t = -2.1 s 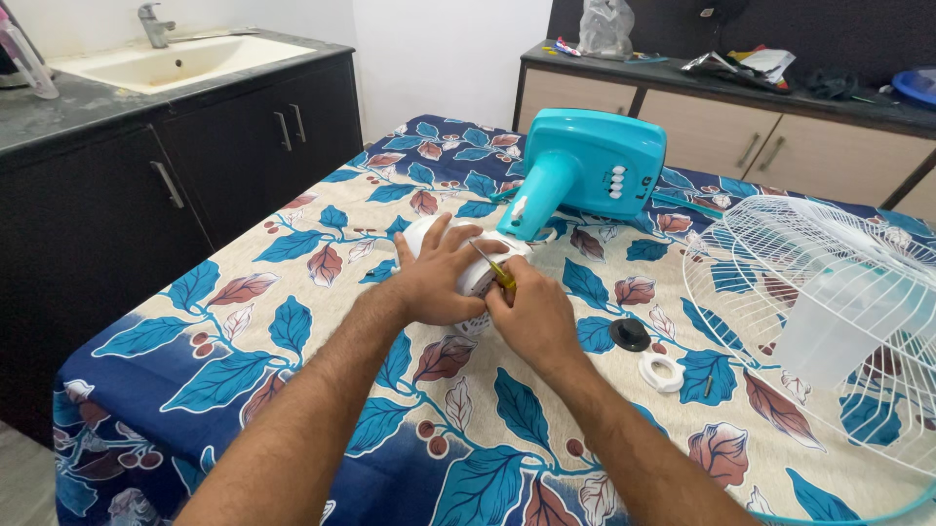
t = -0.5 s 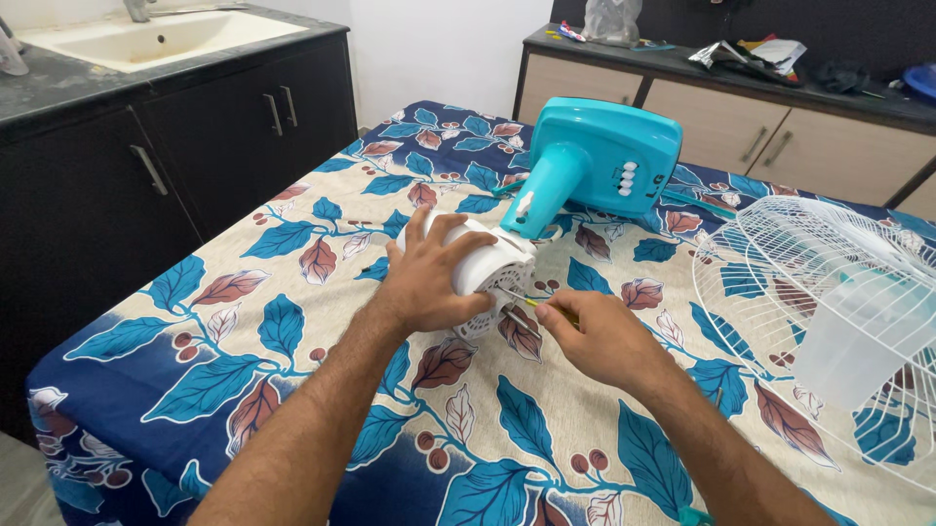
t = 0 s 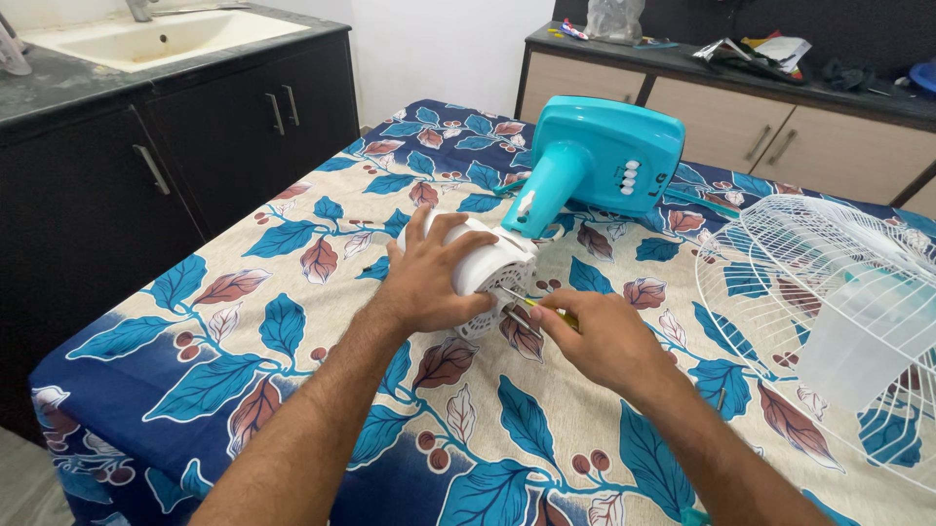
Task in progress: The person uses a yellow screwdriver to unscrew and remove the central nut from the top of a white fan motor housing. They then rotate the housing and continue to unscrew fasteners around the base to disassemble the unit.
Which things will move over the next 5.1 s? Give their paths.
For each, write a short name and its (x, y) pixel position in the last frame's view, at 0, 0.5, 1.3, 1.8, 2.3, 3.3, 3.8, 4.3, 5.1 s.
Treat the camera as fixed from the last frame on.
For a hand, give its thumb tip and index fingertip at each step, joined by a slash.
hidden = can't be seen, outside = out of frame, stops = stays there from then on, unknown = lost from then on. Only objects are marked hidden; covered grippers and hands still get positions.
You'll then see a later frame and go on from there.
yellow screwdriver: (543, 307) (541, 311) (545, 308) (522, 294) (510, 284) (519, 274) (519, 274) (518, 275) (648, 262)
right hand: (534, 313)/(539, 311) (529, 317)/(544, 305) (523, 316)/(547, 308) (508, 301)/(505, 279) (498, 290)/(504, 285) (500, 281)/(499, 281) (499, 288)/(505, 284) (498, 290)/(507, 289) (625, 266)/(640, 273)

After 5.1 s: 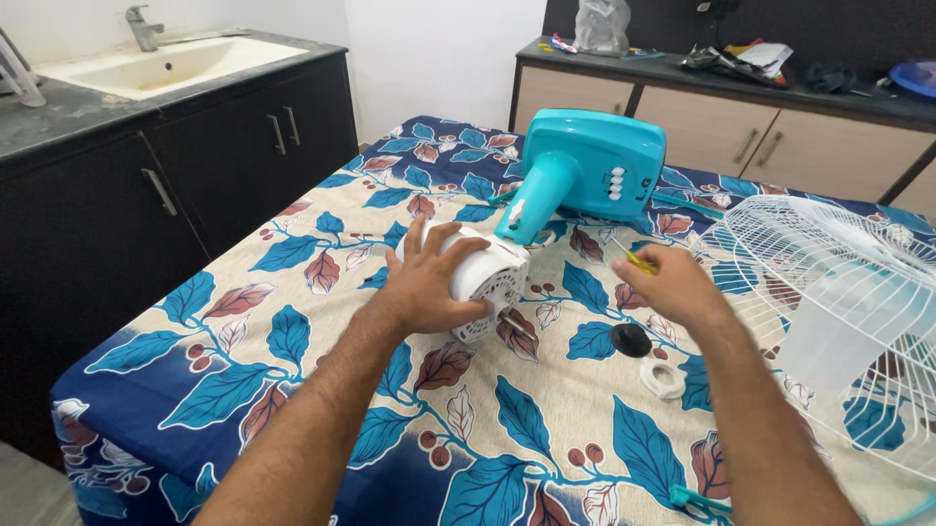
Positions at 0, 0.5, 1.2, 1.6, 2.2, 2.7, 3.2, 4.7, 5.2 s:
yellow screwdriver: (638, 262) (548, 277) (535, 284) (539, 282) (663, 265) (543, 283) (543, 280) (527, 289) (524, 292)
left hand: (485, 320)/(485, 245) (493, 301)/(480, 248) (493, 295)/(481, 247) (491, 296)/(482, 246) (495, 294)/(482, 246) (483, 268)/(481, 247) (478, 260)/(483, 248) (470, 334)/(452, 313) (470, 324)/(446, 303)
right hand: (615, 266)/(630, 273) (545, 270)/(543, 296) (508, 285)/(504, 302) (521, 302)/(524, 315) (633, 273)/(648, 287) (512, 299)/(518, 255) (500, 303)/(527, 282) (507, 284)/(509, 262) (517, 300)/(518, 288)

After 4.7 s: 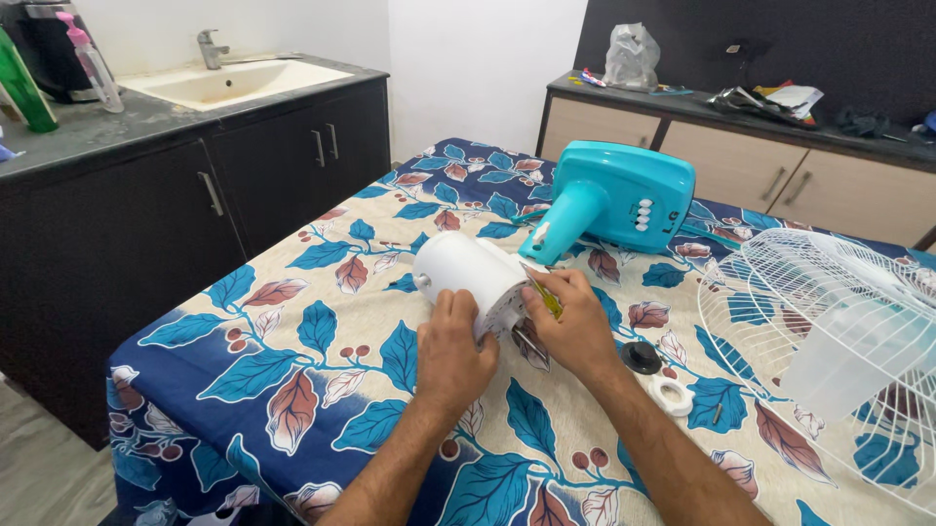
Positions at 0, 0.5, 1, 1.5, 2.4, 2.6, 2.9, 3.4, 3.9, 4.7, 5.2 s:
yellow screwdriver: (547, 298) (544, 300) (550, 314) (537, 317) (530, 220) (518, 216) (494, 229) (465, 259) (580, 168) (546, 300) (545, 301)
teal fan body with white motor housing: (557, 229) (559, 226) (559, 226) (559, 231) (547, 219) (553, 212) (545, 209) (553, 213) (550, 223) (551, 215) (556, 218)
left hand: (490, 337)/(475, 315) (491, 328)/(469, 305) (485, 331)/(496, 277) (479, 330)/(499, 286) (490, 324)/(479, 259) (483, 313)/(468, 249) (490, 315)/(462, 250) (495, 319)/(458, 245) (497, 321)/(483, 273) (487, 322)/(480, 286) (497, 276)/(484, 241)
right hand: (528, 292)/(531, 272) (537, 307)/(538, 296) (531, 317)/(535, 304) (527, 323)/(535, 315) (532, 202)/(522, 214) (520, 199)/(521, 188) (484, 221)/(479, 209) (450, 251)/(437, 234) (561, 171)/(566, 149) (526, 303)/(523, 297) (526, 300)/(519, 300)

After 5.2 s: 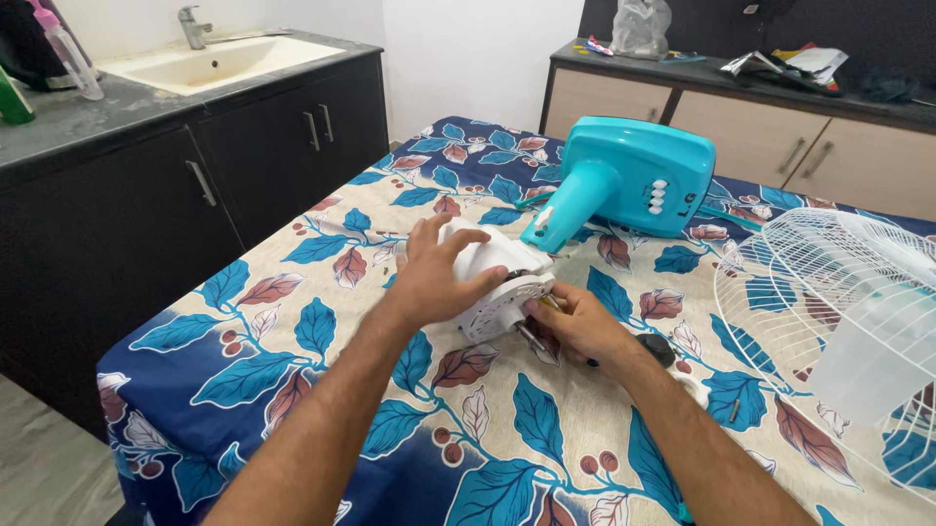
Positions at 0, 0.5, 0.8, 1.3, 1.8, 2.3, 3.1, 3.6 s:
yellow screwdriver: (551, 302) (542, 299) (544, 294) (552, 285) (525, 304) (546, 295) (643, 260) (680, 245)
teal fan body with white motor housing: (563, 213) (567, 209) (567, 209) (561, 202) (554, 195) (558, 192) (564, 197) (562, 201)
round white perforated motor cover: (505, 307) (500, 300) (495, 296) (494, 275) (486, 259) (488, 263) (596, 324) (666, 326)
left hand: (500, 278)/(485, 239) (493, 274)/(486, 233) (491, 266)/(486, 231) (490, 235)/(477, 211) (488, 211)/(470, 201) (484, 211)/(463, 201) (494, 229)/(471, 205) (496, 252)/(474, 214)
right hand: (531, 302)/(524, 301) (523, 301)/(521, 304) (519, 296)/(520, 306) (528, 276)/(533, 267) (509, 262)/(506, 286) (518, 272)/(514, 268) (619, 273)/(613, 269) (662, 237)/(666, 238)

